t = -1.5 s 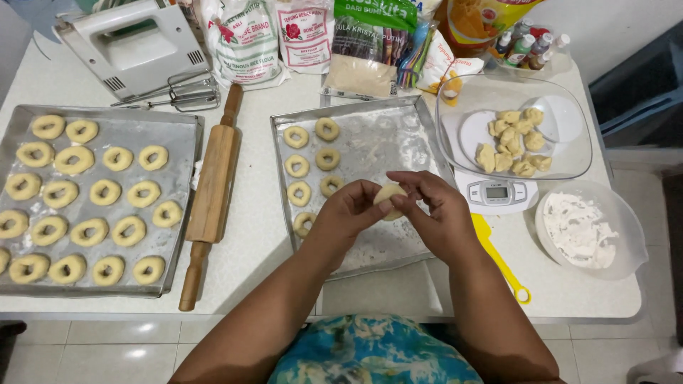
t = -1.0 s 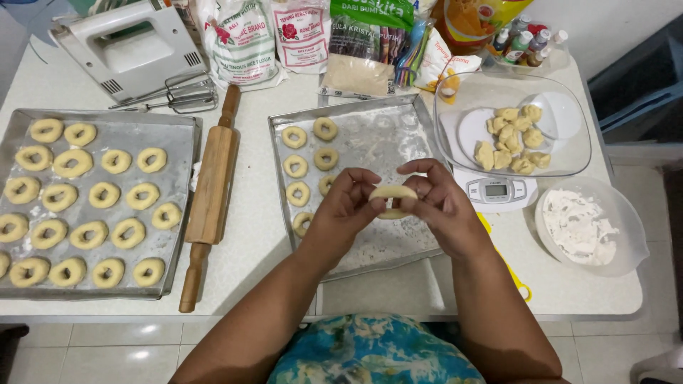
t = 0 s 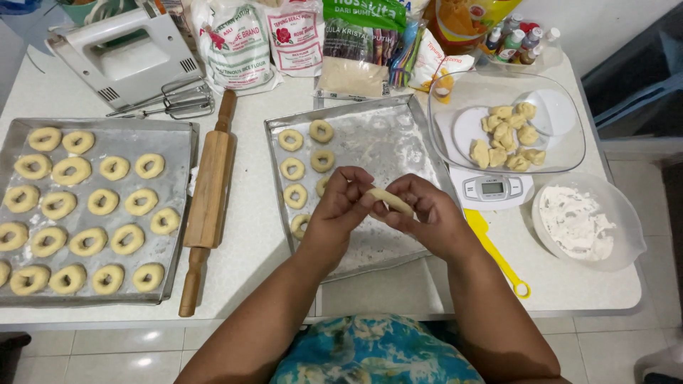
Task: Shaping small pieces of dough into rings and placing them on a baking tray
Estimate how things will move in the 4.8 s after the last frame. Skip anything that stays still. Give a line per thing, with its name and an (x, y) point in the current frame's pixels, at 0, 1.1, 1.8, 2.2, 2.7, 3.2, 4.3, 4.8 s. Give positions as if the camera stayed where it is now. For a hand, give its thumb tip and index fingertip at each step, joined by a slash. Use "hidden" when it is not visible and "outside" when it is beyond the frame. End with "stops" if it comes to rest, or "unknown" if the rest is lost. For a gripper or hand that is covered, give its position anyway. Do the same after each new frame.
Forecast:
pale dough ring: (391, 202) (388, 198) (384, 198) (381, 200) (376, 194) (373, 198) (350, 253) (353, 253)
left hand: (372, 196)/(369, 180) (377, 198)/(371, 177) (370, 191)/(362, 171) (378, 194)/(367, 174) (364, 187)/(355, 166) (358, 187)/(351, 167) (291, 169)/(282, 152) (325, 183)/(323, 170)
right hand: (382, 217)/(386, 197) (394, 190)/(393, 180) (391, 195)/(392, 173) (380, 200)/(380, 184) (375, 204)/(381, 182) (383, 195)/(387, 189) (354, 240)/(350, 234) (511, 116)/(501, 110)

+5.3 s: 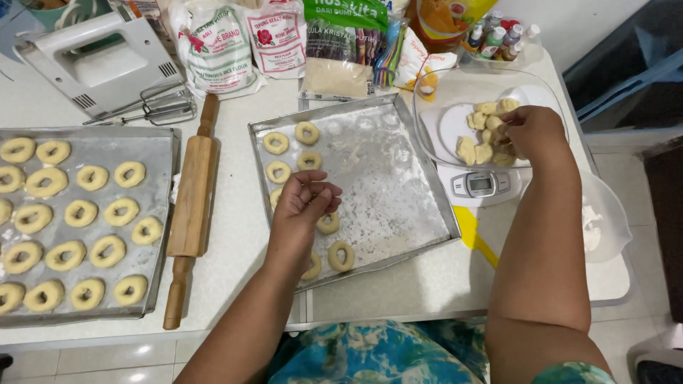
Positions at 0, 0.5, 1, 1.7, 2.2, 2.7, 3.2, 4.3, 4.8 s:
small pale dough piece: (502, 134) (519, 115) (474, 108) (469, 102) (368, 203) (372, 203) (364, 211) (357, 202) (344, 196)
left hand: (326, 192)/(325, 177) (331, 195)/(330, 181) (332, 196)/(330, 183) (331, 197)/(329, 183) (369, 206)/(374, 187) (371, 217)/(362, 186) (348, 206)/(355, 194) (350, 200)/(352, 187) (350, 200)/(345, 180)
right hand: (507, 128)/(500, 123) (533, 118)/(527, 108) (487, 105)/(477, 99) (484, 100)/(476, 95) (388, 202)/(384, 193) (378, 197)/(388, 172) (375, 217)/(366, 206) (369, 218)/(360, 206) (359, 212)/(349, 201)

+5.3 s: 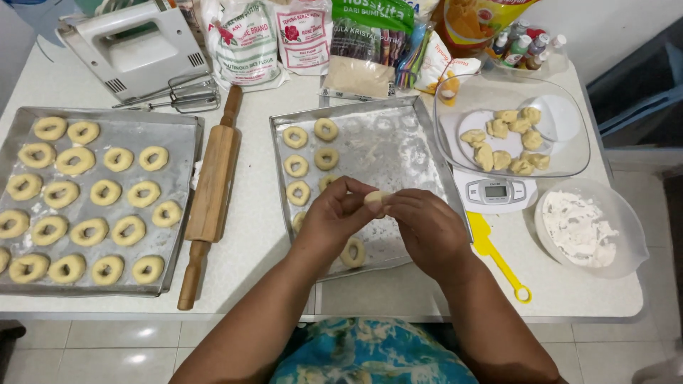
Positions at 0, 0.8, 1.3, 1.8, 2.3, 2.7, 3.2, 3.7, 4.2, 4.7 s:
small pale dough piece: (376, 199) (372, 201) (381, 199) (373, 200) (370, 207) (369, 207) (373, 201) (387, 207) stops
left hand: (381, 201)/(380, 191) (375, 206)/(374, 193) (379, 206)/(375, 198) (368, 204)/(373, 190) (386, 222)/(372, 199) (374, 215)/(365, 197) (371, 197)/(375, 184) (384, 200)/(394, 188) (373, 196)/(393, 190) (378, 203)/(388, 191)

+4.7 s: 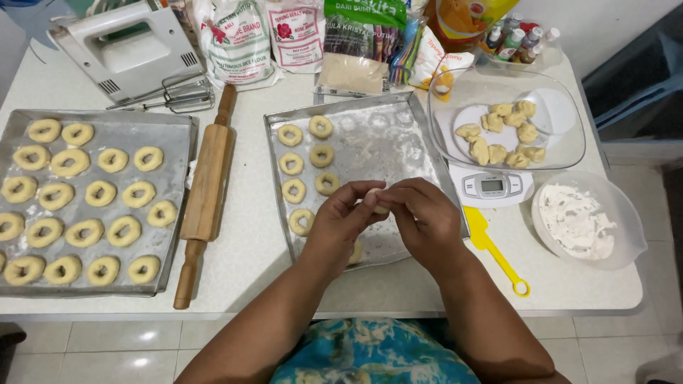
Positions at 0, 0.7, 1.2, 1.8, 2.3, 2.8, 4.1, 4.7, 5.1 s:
small pale dough piece: (379, 202) (381, 194) (364, 150) (371, 158) (360, 153) (366, 159) (363, 154) (365, 158) (369, 156)
left hand: (371, 197)/(381, 184) (377, 187)/(388, 179) (374, 150)/(372, 138) (373, 160)/(368, 146) (363, 148)/(362, 147) (379, 166)/(372, 155) (359, 150)/(359, 154) (358, 151)/(359, 162) (372, 162)/(365, 147)
right hand: (386, 195)/(378, 195) (391, 184)/(384, 182) (368, 148)/(372, 131) (373, 150)/(373, 148) (356, 161)/(365, 135) (372, 150)/(372, 149) (363, 156)/(367, 153) (369, 159)/(371, 165) (375, 152)/(371, 161)

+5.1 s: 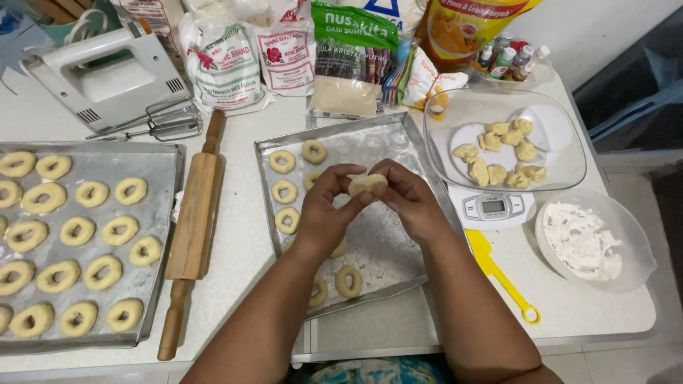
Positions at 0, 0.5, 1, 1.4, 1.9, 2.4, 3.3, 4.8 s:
left hand: (372, 193)/(363, 177) (356, 183)/(357, 191) (358, 186)/(358, 192) (365, 186)/(362, 190) (357, 180)/(361, 188) (371, 191)/(366, 194) (356, 181)/(360, 194) (358, 184)/(360, 199)
right hand: (374, 182)/(370, 190) (370, 186)/(368, 193) (374, 184)/(371, 194) (369, 191)/(370, 182) (372, 197)/(374, 150) (377, 197)/(379, 148) (374, 200)/(371, 151) (372, 185)/(370, 180)

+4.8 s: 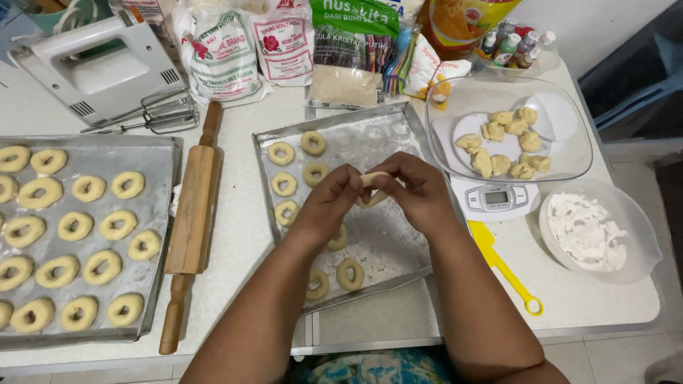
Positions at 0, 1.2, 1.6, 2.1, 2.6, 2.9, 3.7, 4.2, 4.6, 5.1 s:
small pale dough piece: (372, 188) (379, 166) (359, 170) (369, 182) (364, 186) (370, 183) (371, 179) (368, 187) (371, 187) (368, 140)
left hand: (360, 176)/(362, 191) (349, 164)/(364, 173) (347, 164)/(359, 163) (356, 170)/(367, 178) (343, 164)/(356, 178) (361, 176)/(365, 179) (365, 183)/(357, 159) (355, 176)/(351, 160) (368, 187)/(354, 166) (372, 134)/(367, 115)
right hand: (375, 177)/(372, 172) (376, 170)/(381, 160) (392, 156)/(387, 143) (371, 190)/(368, 162) (358, 189)/(359, 173) (371, 170)/(370, 168) (374, 168)/(371, 160) (371, 177)/(367, 155) (375, 172)/(376, 168) (399, 155)/(408, 118)

